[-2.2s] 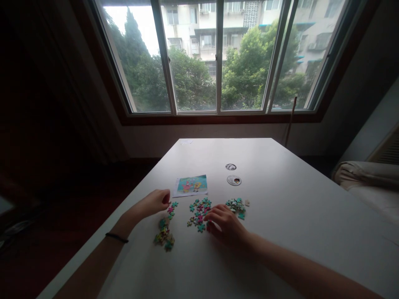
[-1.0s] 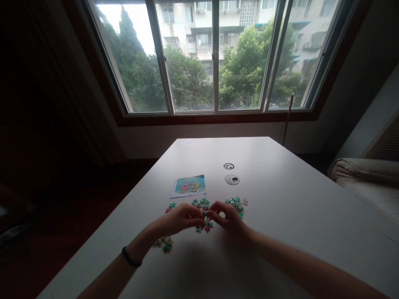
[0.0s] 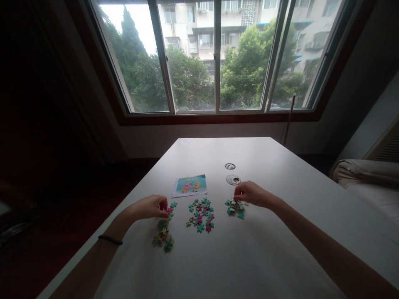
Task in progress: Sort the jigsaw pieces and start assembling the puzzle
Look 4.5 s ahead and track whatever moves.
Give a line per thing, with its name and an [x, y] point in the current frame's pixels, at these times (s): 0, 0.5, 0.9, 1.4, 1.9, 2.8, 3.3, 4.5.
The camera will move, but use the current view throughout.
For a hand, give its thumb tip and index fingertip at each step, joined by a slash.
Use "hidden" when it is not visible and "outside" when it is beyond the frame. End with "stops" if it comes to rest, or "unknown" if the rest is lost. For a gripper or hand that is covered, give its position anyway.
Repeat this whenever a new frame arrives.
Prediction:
left hand: [168, 216]/[165, 213] [169, 216]/[169, 214] [171, 219]/[174, 216] [193, 211]/[188, 207] [209, 215]/[202, 211] [171, 214]/[170, 213] [160, 224]/[163, 220] [210, 223]/[211, 224]
right hand: [235, 198]/[236, 200] [233, 195]/[235, 194] [232, 196]/[234, 195] [225, 202]/[225, 201] [212, 217]/[214, 220] [242, 200]/[243, 204] [232, 206]/[232, 204] [210, 219]/[209, 218]

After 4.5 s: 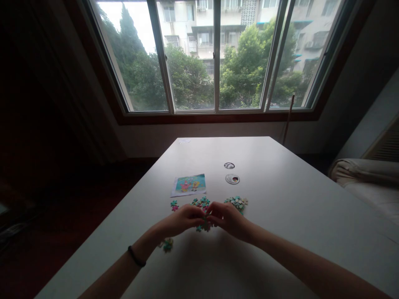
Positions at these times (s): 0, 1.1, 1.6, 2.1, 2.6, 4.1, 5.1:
left hand: [207, 224]/[208, 224] [205, 217]/[202, 216] [205, 211]/[201, 211] [204, 209]/[202, 208] [203, 210]/[201, 208] [158, 234]/[167, 223] [169, 219]/[169, 215]
right hand: [207, 220]/[206, 219] [227, 197]/[228, 196] [212, 208]/[213, 206] [215, 212]/[214, 206] [217, 205]/[218, 203] [237, 198]/[241, 200] [228, 200]/[235, 202]

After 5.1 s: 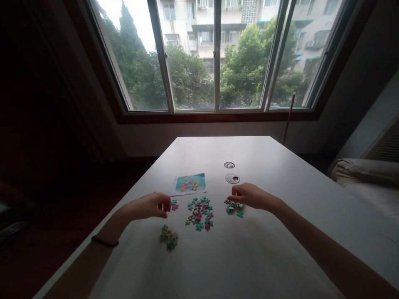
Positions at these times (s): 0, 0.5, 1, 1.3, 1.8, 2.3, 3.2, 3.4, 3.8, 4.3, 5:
left hand: [170, 216]/[169, 213] [169, 237]/[170, 230] [200, 217]/[197, 221] [205, 212]/[202, 221] [190, 209]/[185, 209] [165, 231]/[168, 225] [159, 236]/[161, 230] [159, 237]/[163, 230] [162, 236]/[163, 231] [169, 238]/[172, 232] [172, 239]/[175, 231]
right hand: [228, 198]/[236, 200] [227, 203]/[234, 204] [209, 216]/[211, 217] [210, 215]/[210, 216] [213, 215]/[208, 220] [208, 222]/[206, 226] [177, 244]/[181, 244] [180, 242]/[184, 243] [186, 241]/[188, 243] [198, 216]/[193, 217] [218, 202]/[214, 196]

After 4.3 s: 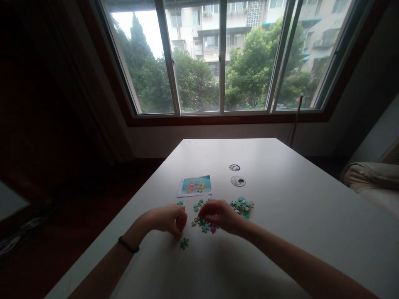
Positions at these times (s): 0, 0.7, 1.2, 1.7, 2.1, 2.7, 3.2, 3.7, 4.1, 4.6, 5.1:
left hand: [177, 238]/[180, 233] [180, 240]/[182, 232] [187, 230]/[188, 227] [207, 208]/[204, 206] [206, 203]/[205, 200] [205, 202]/[203, 200] [206, 202]/[205, 201] [206, 202]/[203, 200] [204, 200]/[202, 199] [210, 216]/[208, 209] [212, 214]/[208, 212]
right hand: [204, 219]/[200, 219] [224, 206]/[219, 200] [217, 200]/[215, 195] [204, 216]/[206, 215] [210, 208]/[214, 204] [213, 201]/[213, 201] [211, 203]/[207, 203] [211, 201]/[211, 195] [216, 199]/[213, 196] [216, 203]/[214, 201] [218, 211]/[216, 208]

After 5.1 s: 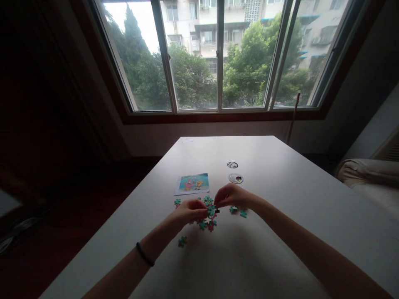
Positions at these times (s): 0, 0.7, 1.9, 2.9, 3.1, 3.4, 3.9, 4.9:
large pile of multicolored jigsaw pieces: [206, 215] [206, 215] [206, 215] [206, 215] [204, 213] [202, 213] [190, 214] [176, 203]
left hand: [210, 212]/[205, 210] [208, 208]/[206, 202] [171, 217]/[179, 212] [189, 231]/[182, 223] [196, 217]/[190, 216] [192, 202]/[183, 206] [186, 202]/[178, 206] [203, 216]/[206, 201]
right hand: [216, 209]/[214, 206] [210, 211]/[208, 209] [244, 198]/[242, 199] [235, 197]/[239, 198] [227, 200]/[228, 196] [206, 242]/[203, 196] [185, 227]/[187, 204] [243, 229]/[231, 216]

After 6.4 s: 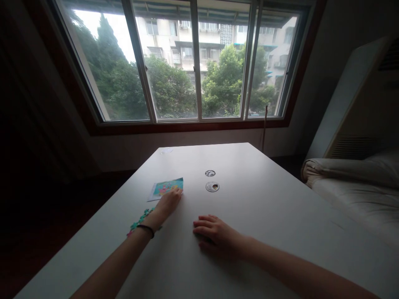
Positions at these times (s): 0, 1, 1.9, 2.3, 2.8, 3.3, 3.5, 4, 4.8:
puzzle picture card: [166, 189] [211, 195] stops
small pile of teal jigsaw pieces: [207, 237] [215, 237] [211, 246] [205, 242] [206, 241] [205, 232] stops
left hand: [179, 196]/[183, 197] [209, 252]/[216, 227] [204, 248]/[216, 230] [196, 233]/[202, 219] [191, 226]/[195, 226] [212, 275]/[211, 267] [208, 259]/[209, 260] [201, 239]/[200, 242] [204, 264]/[206, 267]
right hand: [200, 249]/[192, 237] [218, 228]/[215, 209] [219, 236]/[211, 223] [217, 263]/[206, 248] [220, 253]/[209, 247] [217, 247]/[214, 247] [217, 240]/[215, 242] [219, 248]/[214, 245] [225, 235]/[222, 240]

